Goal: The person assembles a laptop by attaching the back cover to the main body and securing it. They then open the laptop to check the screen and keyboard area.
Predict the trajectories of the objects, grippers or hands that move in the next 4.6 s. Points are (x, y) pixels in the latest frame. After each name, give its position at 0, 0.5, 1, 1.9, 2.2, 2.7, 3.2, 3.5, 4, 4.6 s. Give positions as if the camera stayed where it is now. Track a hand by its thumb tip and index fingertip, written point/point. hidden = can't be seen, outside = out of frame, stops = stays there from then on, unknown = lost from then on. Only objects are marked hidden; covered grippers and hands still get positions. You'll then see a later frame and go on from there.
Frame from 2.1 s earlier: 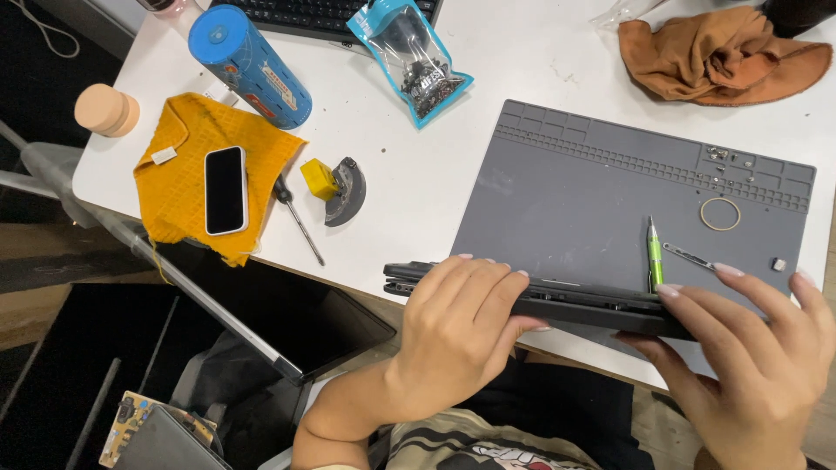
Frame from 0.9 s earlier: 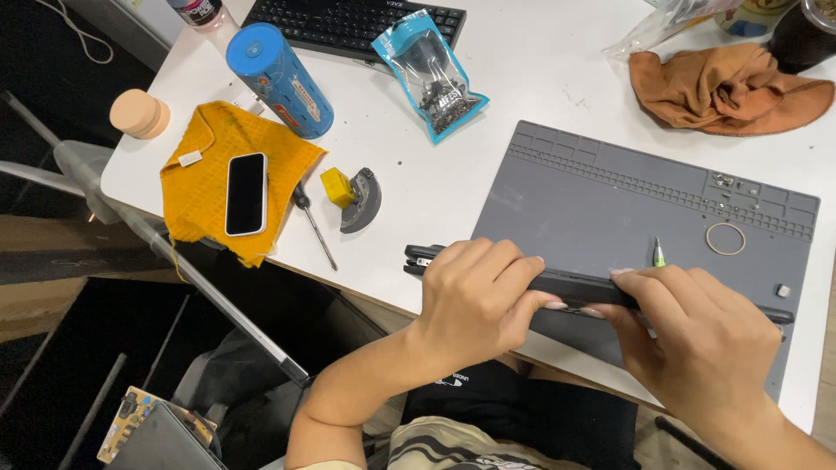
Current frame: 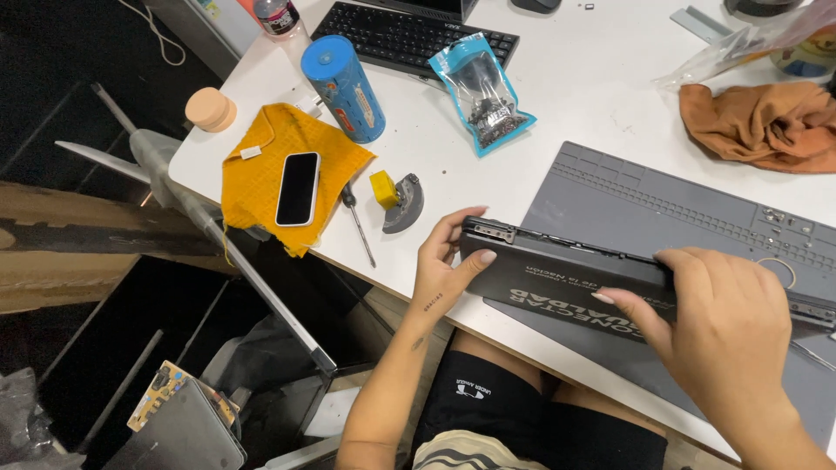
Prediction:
black laptop: (627, 261) (615, 265) (618, 274) (615, 306) (623, 306) (641, 296) (629, 292) (626, 294) (647, 298) (632, 299)
black laptop back cover with white lettering: (607, 290) (598, 301) (600, 309) (604, 347) (607, 350) (609, 379) (611, 376) (613, 371) (620, 368) (585, 381)
left hand: (493, 252)/(483, 211) (486, 253)/(484, 229) (487, 264)/(480, 234) (478, 274)/(501, 260) (498, 287)/(508, 260) (509, 266)/(510, 245) (525, 270)/(513, 246) (525, 271)/(511, 250) (496, 271)/(517, 243) (517, 285)/(511, 252)
right hand: (605, 294)/(674, 263) (591, 292)/(659, 269) (606, 309)/(639, 289) (601, 362)/(629, 354) (604, 357)/(633, 350) (588, 431)/(612, 412) (610, 423)/(618, 422) (605, 418)/(618, 409) (587, 407)/(618, 399) (587, 452)/(589, 441)

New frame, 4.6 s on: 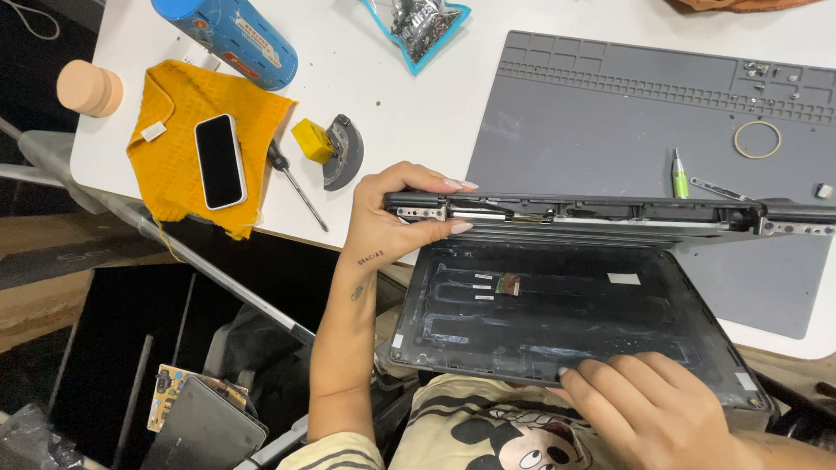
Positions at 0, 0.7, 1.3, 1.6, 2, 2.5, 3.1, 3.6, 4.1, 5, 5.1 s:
black laptop: (601, 219) (595, 215) (588, 233) (605, 224) (574, 215) (553, 197) (558, 225) (554, 243) (587, 260) (584, 219) (580, 218)
black laptop back cover with white lettering: (562, 317) (571, 308) (606, 267) (604, 249) (570, 239) (550, 203) (559, 223) (555, 238) (588, 257) (584, 219) (580, 218)
left hand: (467, 230)/(452, 193) (469, 227)/(447, 191) (396, 242)/(441, 202) (396, 245)/(445, 201) (457, 255)/(445, 196) (446, 163)/(440, 175) (451, 175)/(431, 160) (419, 198)/(422, 173) (552, 363)/(546, 293) (606, 301)/(627, 294) (608, 302)/(625, 295)
right hand: (572, 394)/(574, 380) (572, 371)/(578, 368) (646, 286)/(750, 266) (683, 270)/outside (724, 258)/(708, 203) (695, 165)/(676, 205) (673, 187)/(683, 166) (693, 209)/(688, 171) (704, 219)/(694, 176) (759, 271)/(738, 249) (758, 277)/(738, 260)

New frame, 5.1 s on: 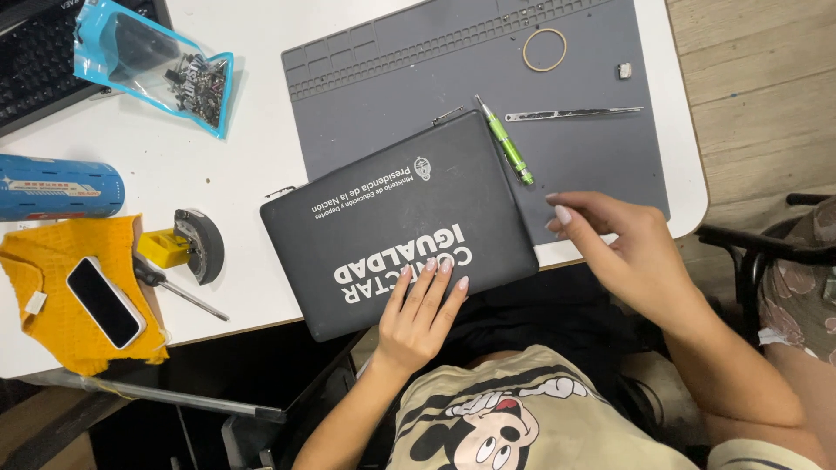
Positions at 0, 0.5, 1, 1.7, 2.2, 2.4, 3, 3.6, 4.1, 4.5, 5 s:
black laptop: (397, 226) (395, 226) (410, 226) (408, 223) (394, 243) (393, 248) (386, 264) (383, 265) (377, 267) (364, 272) (367, 264)
black laptop back cover with white lettering: (397, 226) (395, 226) (410, 226) (408, 223) (394, 243) (393, 248) (386, 266) (382, 268) (377, 270) (362, 277) (365, 266)
left hand: (460, 292)/(470, 279) (341, 295)/(293, 281) (319, 313)/(347, 322) (369, 321)/(394, 334) (385, 312)/(397, 333) (382, 316)/(403, 333) (447, 333)/(433, 291) (432, 347)/(426, 305) (452, 378)/(467, 383) (426, 400)/(433, 401) (411, 385)/(413, 350)
right hand: (564, 214)/(549, 200) (509, 244)/(536, 232) (533, 278)/(526, 296) (502, 268)/(489, 318) (496, 308)/(490, 305) (488, 315)/(484, 321) (466, 352)/(481, 367) (472, 310)/(477, 334) (459, 316)/(474, 345) (465, 305)/(468, 333) (474, 315)/(481, 341)

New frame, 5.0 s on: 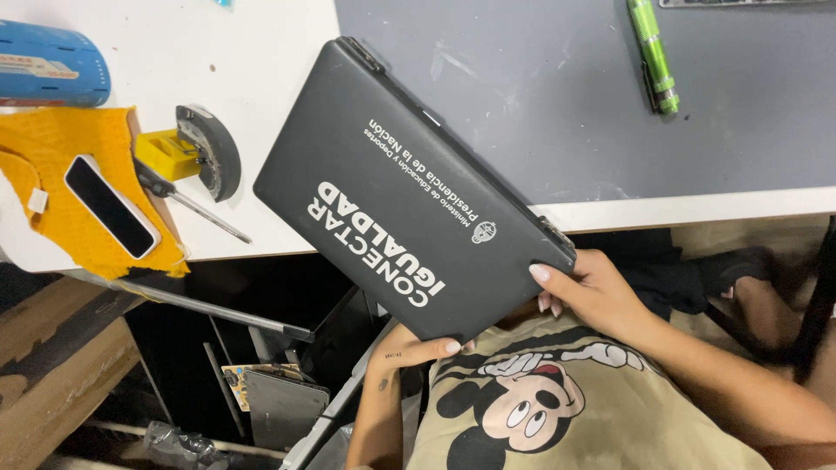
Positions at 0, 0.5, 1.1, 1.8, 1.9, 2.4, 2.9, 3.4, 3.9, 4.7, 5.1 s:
black laptop: (409, 195) (418, 203) (473, 193) (461, 161) (468, 165) (500, 142) (500, 131) (486, 150) (465, 189) (412, 165) (425, 142)
black laptop back cover with white lettering: (406, 197) (418, 203) (473, 193) (461, 161) (468, 165) (500, 142) (500, 131) (486, 150) (465, 188) (411, 163) (424, 140)
left hand: (449, 333)/(453, 295) (382, 266)/(400, 263) (347, 251)/(399, 260) (438, 294)/(458, 288) (448, 294)/(458, 282) (492, 323)/(500, 305) (380, 250)/(410, 281) (371, 263)/(411, 281) (396, 292)/(400, 291) (274, 202)/(294, 238) (293, 174)/(277, 232)
right hand: (538, 273)/(540, 301) (532, 280)/(522, 285) (569, 280)/(554, 254) (653, 239)/(669, 148) (637, 256)/(633, 204) (505, 261)/(520, 288) (467, 311)/(461, 289) (466, 320)/(455, 283) (552, 258)/(518, 234) (578, 127)/(629, 166) (589, 113)/(623, 54)

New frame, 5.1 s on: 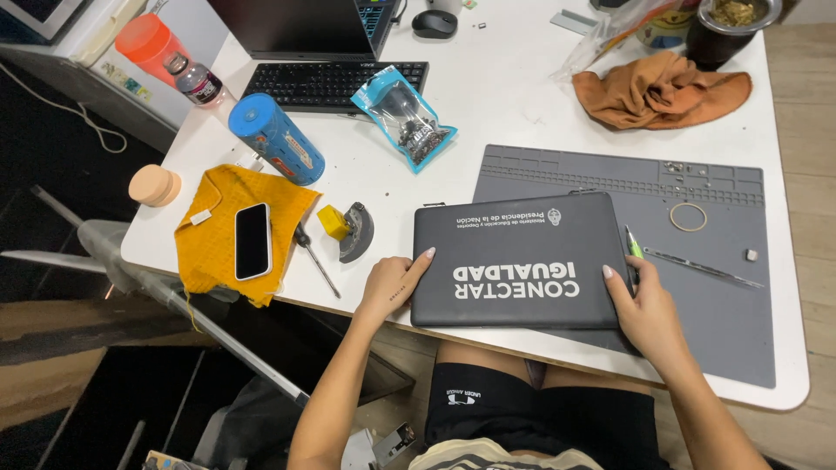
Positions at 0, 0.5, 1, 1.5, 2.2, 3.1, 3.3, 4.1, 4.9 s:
black laptop: (517, 262) (517, 267) (518, 263) (528, 261) (538, 281) (536, 243) (537, 238) (514, 244) (506, 248)
black laptop back cover with white lettering: (517, 261) (517, 266) (518, 261) (528, 258) (539, 246) (552, 146) (545, 128) (523, 147) (519, 168)
left hand: (433, 253)/(399, 283) (433, 257)/(401, 277) (527, 332)/(527, 296) (538, 320)/(531, 310) (513, 282)/(526, 263) (520, 161)/(486, 165) (518, 144)/(481, 145) (502, 167)/(471, 159) (447, 200)/(431, 192)
right hand: (611, 273)/(626, 261) (602, 285)/(624, 263) (626, 310)/(621, 300) (635, 316)/(626, 347) (634, 322)/(604, 315) (582, 324)/(578, 309) (582, 326)/(577, 309) (575, 191)/(595, 180) (577, 185)/(598, 168)

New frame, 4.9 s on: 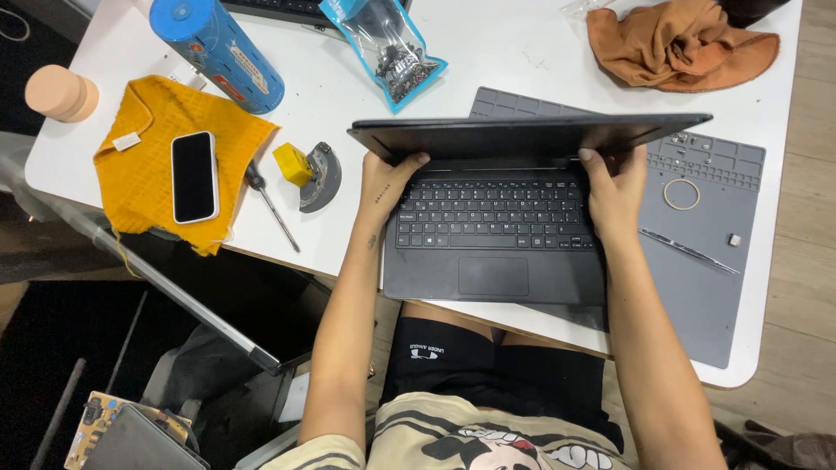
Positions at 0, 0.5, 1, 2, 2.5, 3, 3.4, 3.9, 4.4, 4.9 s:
black laptop back cover with white lettering: (522, 120) (521, 107) (520, 94) (517, 143) (516, 167) (517, 171) (523, 128) (523, 113) (522, 97) (521, 79)
left hand: (435, 150)/(416, 138) (436, 138)/(408, 116) (425, 152)/(405, 132) (418, 147)/(408, 123) (405, 158)/(411, 152) (403, 160)/(409, 155) (421, 156)/(415, 154) (416, 139)/(407, 122) (412, 142)/(404, 125) (417, 158)/(407, 137)
right hand: (584, 147)/(611, 130) (594, 131)/(616, 112) (587, 150)/(616, 126) (586, 138)/(607, 116) (602, 157)/(605, 154) (604, 148)/(610, 156) (588, 156)/(596, 148) (586, 137)/(598, 111) (584, 126)/(596, 103) (609, 109)/(620, 77)

